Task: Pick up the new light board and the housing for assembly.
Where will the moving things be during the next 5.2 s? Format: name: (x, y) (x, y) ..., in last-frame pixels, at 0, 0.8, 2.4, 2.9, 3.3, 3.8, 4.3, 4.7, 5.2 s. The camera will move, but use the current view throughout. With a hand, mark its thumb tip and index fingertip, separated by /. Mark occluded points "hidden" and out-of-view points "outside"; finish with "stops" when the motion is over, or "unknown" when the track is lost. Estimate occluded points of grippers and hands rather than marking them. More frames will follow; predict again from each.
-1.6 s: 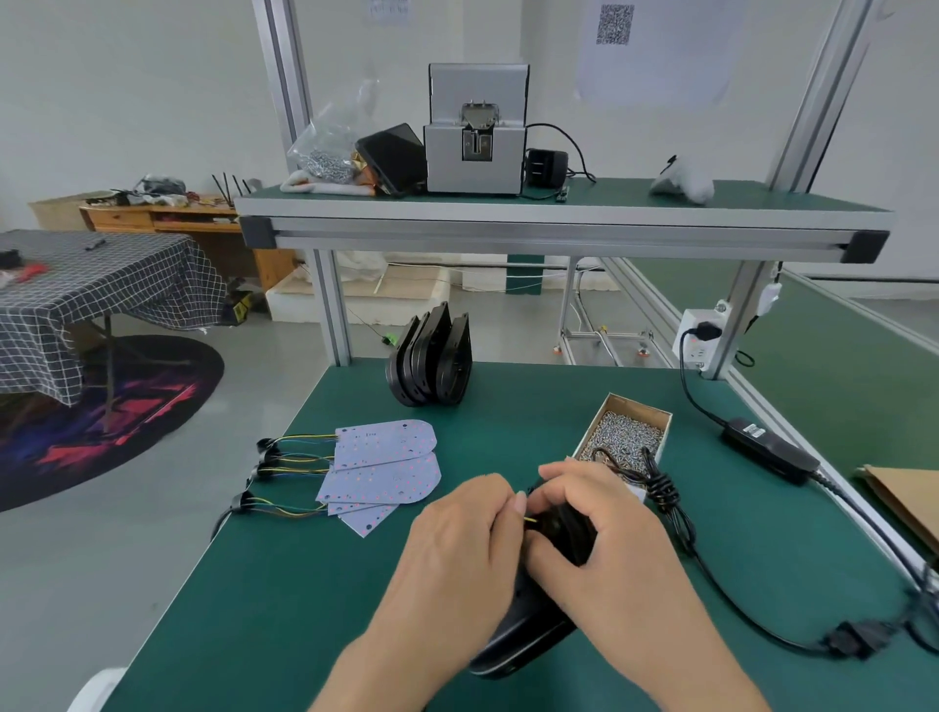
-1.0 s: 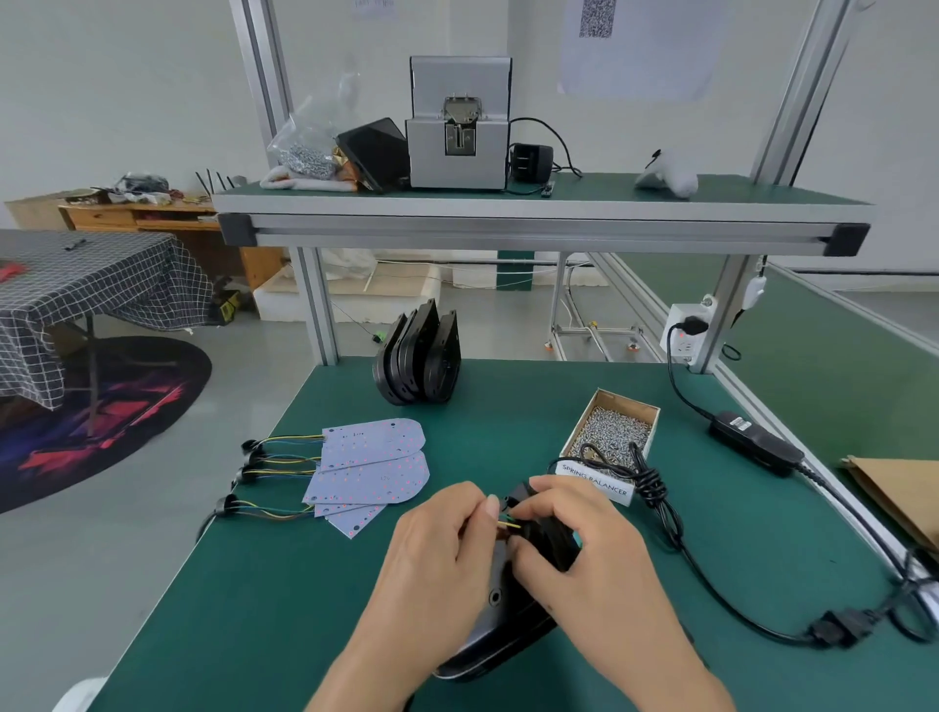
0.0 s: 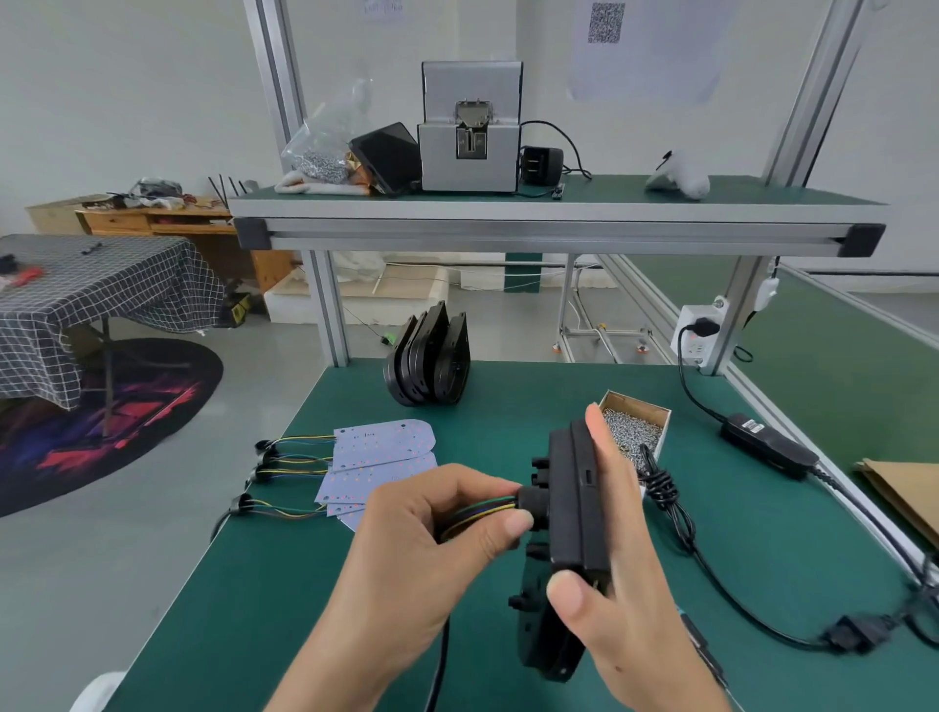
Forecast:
black lamp housing with white LED board: (566, 551) (535, 558) (547, 587) (531, 595) (518, 595) (488, 568) (499, 544) (493, 536) (498, 534)
left hand: (525, 516)/(520, 491) (511, 503)/(518, 472) (506, 478)/(509, 444) (491, 500)/(495, 462) (488, 503)/(491, 453) (462, 546)/(489, 521) (477, 528)/(479, 512) (467, 517)/(476, 501) (474, 520)/(475, 511)
right hand: (554, 559)/(582, 406) (535, 554)/(540, 435) unknown

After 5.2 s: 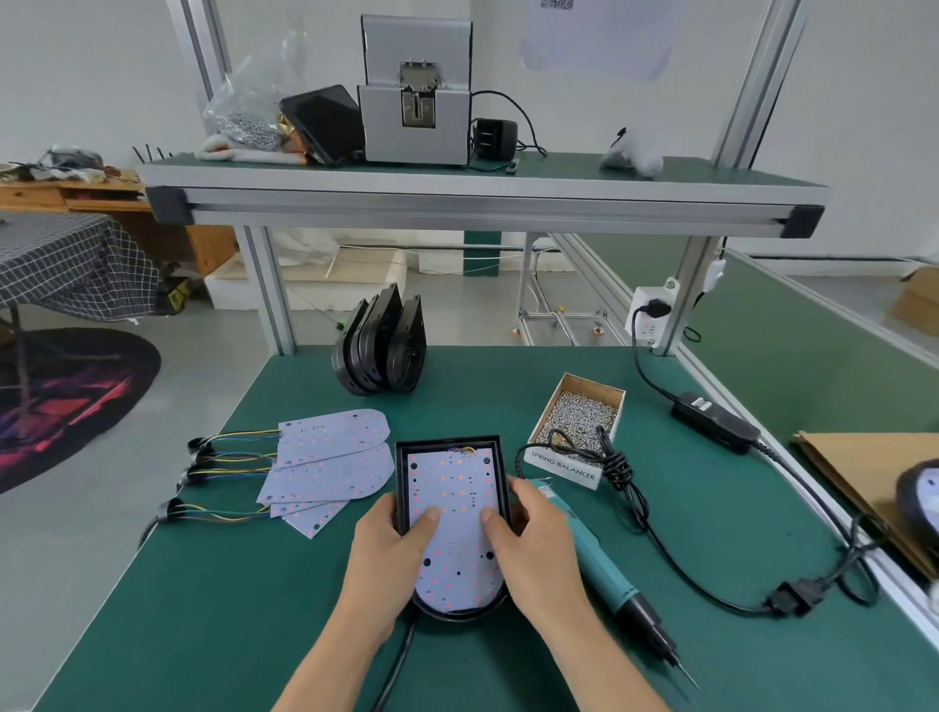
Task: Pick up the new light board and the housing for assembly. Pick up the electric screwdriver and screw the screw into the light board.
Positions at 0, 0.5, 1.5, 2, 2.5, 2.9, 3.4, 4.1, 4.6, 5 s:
black lamp housing with white LED board: (453, 527) (461, 528) (490, 527) stops
teal electric screwdriver: (602, 570) (602, 570) (602, 570) (602, 570) (602, 570) (602, 570) (586, 536) (611, 525) (684, 441) (662, 405)
small silver screw: hidden hidden hidden hidden hidden hidden hidden hidden (512, 412) (502, 444)
left hand: (429, 512)/(431, 503) (437, 510)/(432, 518) (474, 421)/(464, 416) (554, 425)/(564, 429) (558, 427)/(578, 426) (551, 430)/(566, 437) (560, 432)/(570, 437) (552, 389)/(552, 378) (523, 412)/(523, 412) (510, 442)/(512, 451)
right hand: (486, 511)/(490, 477) (492, 514)/(490, 487) (581, 552)/(610, 498) (569, 559)/(593, 496) (571, 559)/(594, 498) (568, 558)/(593, 496) (568, 557)/(594, 494) (593, 562)/(593, 537) (651, 430)/(649, 402) (669, 380)/(631, 369)

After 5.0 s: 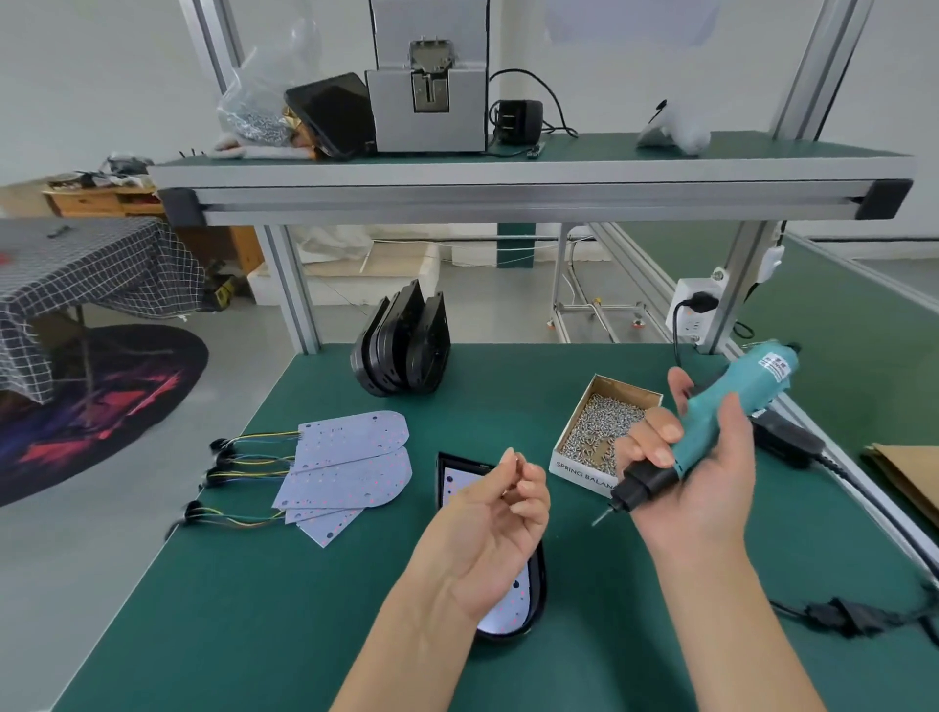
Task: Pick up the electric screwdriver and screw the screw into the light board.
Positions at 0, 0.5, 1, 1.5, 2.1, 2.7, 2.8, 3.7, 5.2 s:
black lamp housing with white LED board: (502, 565) (502, 565) (502, 565) (502, 565) (502, 565) (502, 565) (502, 565) (502, 565) (490, 546)
teal electric screwdriver: (704, 424) (676, 411) (658, 414) (659, 416) (666, 418) (664, 409) (662, 413) (669, 435) (641, 422)
small silver screw: (518, 461) (520, 502) (531, 508) (526, 514) (532, 511) (520, 504) (521, 506) (527, 502) (519, 504)
left hand: (527, 459)/(529, 469) (517, 508)/(526, 513) (530, 520)/(534, 507) (518, 512)/(536, 511) (517, 509)/(540, 528) (500, 511)/(520, 517) (500, 511)/(518, 519) (510, 503)/(523, 515) (454, 530)/(438, 547)
right hand: (714, 390)/(669, 376) (689, 381)/(645, 362) (666, 387)/(623, 370) (660, 394)/(618, 377) (662, 396)/(619, 378) (639, 394)/(614, 372) (628, 398)/(615, 372) (646, 399)/(626, 382) (601, 403)/(594, 400)

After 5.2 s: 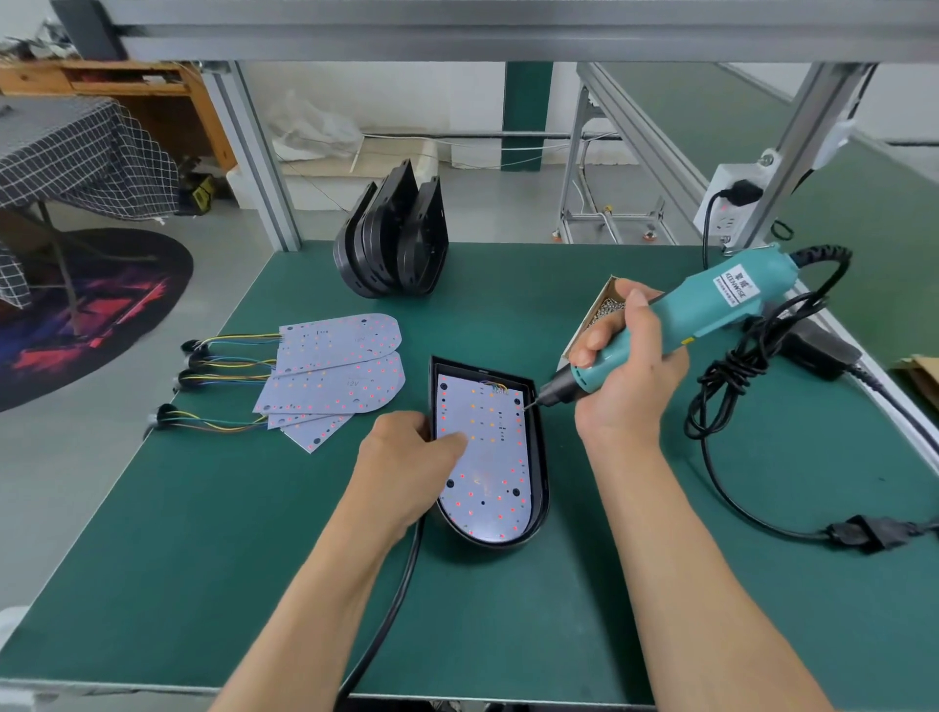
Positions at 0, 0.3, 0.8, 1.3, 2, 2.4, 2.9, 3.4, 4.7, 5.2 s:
teal electric screwdriver: (672, 320) (664, 323) (655, 323) (644, 317) (642, 314) (638, 318) (640, 319) (671, 335) (691, 337) (695, 337)
left hand: (450, 437)/(433, 454) (451, 436)/(435, 451) (447, 439)/(423, 457) (448, 438)/(429, 458) (446, 437)/(429, 455) (447, 438)/(427, 456) (447, 437)/(427, 457) (376, 380)/(374, 421) (500, 385)/(526, 356) (494, 386)/(526, 360)
right hand: (626, 299)/(616, 296) (617, 299)/(609, 298) (609, 301)/(601, 297) (596, 298)/(591, 296) (593, 292)/(598, 304) (586, 298)/(595, 305) (585, 295)/(591, 302) (645, 299)/(628, 305) (690, 291)/(667, 295) (689, 290)/(665, 296)

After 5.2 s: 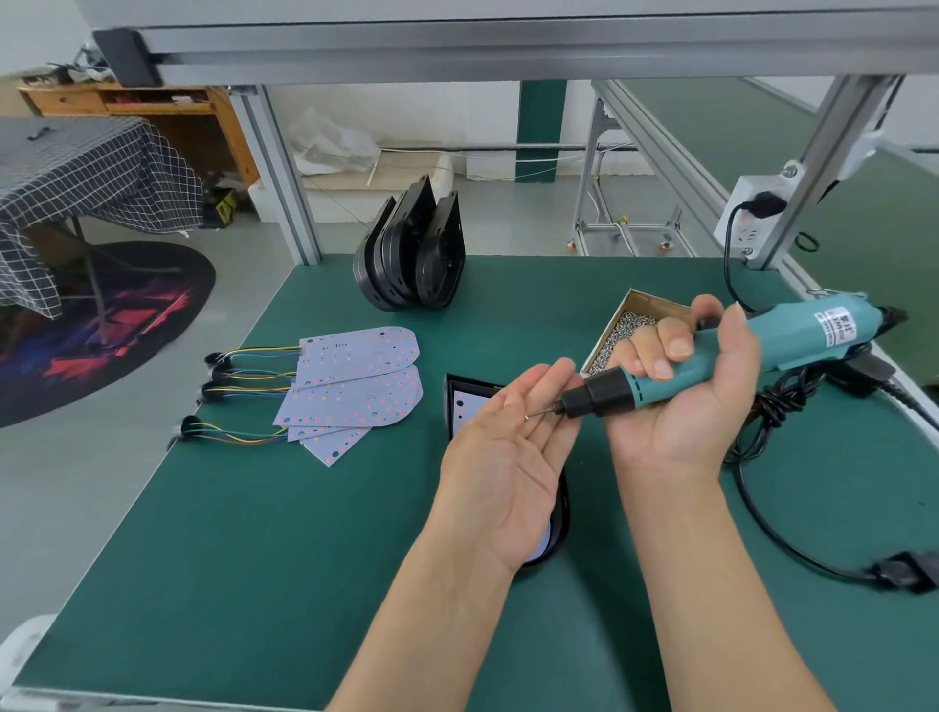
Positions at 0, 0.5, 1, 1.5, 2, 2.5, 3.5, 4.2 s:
teal electric screwdriver: (722, 355) (720, 354) (720, 356) (719, 355) (716, 361) (716, 364) (709, 362) (631, 312)
small silver screw: (527, 417) (526, 418) (529, 418) (525, 418) (521, 418) (535, 413) (536, 414) (470, 408)
left hand: (514, 402)/(546, 376) (515, 402)/(543, 379) (510, 397)/(542, 378) (518, 392)/(554, 384) (475, 366)/(549, 384) (518, 414)/(533, 433) (428, 420)/(431, 423) (464, 440)/(451, 451)
right hand: (715, 307)/(691, 313) (714, 307)/(687, 314) (711, 309)/(685, 317) (704, 310)/(681, 318) (706, 314)/(682, 320) (718, 313)/(696, 322) (704, 315)/(686, 326) (581, 285)/(576, 293)

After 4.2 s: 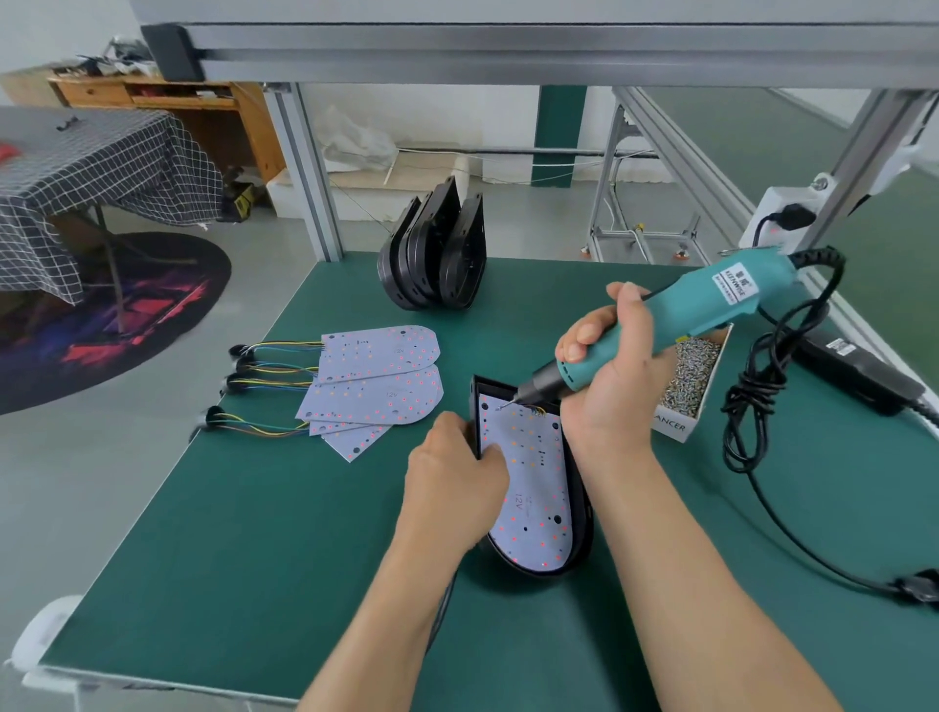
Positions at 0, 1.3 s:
teal electric screwdriver: (663, 320) (641, 312)
right hand: (614, 291)/(608, 299) (582, 291)/(581, 306)

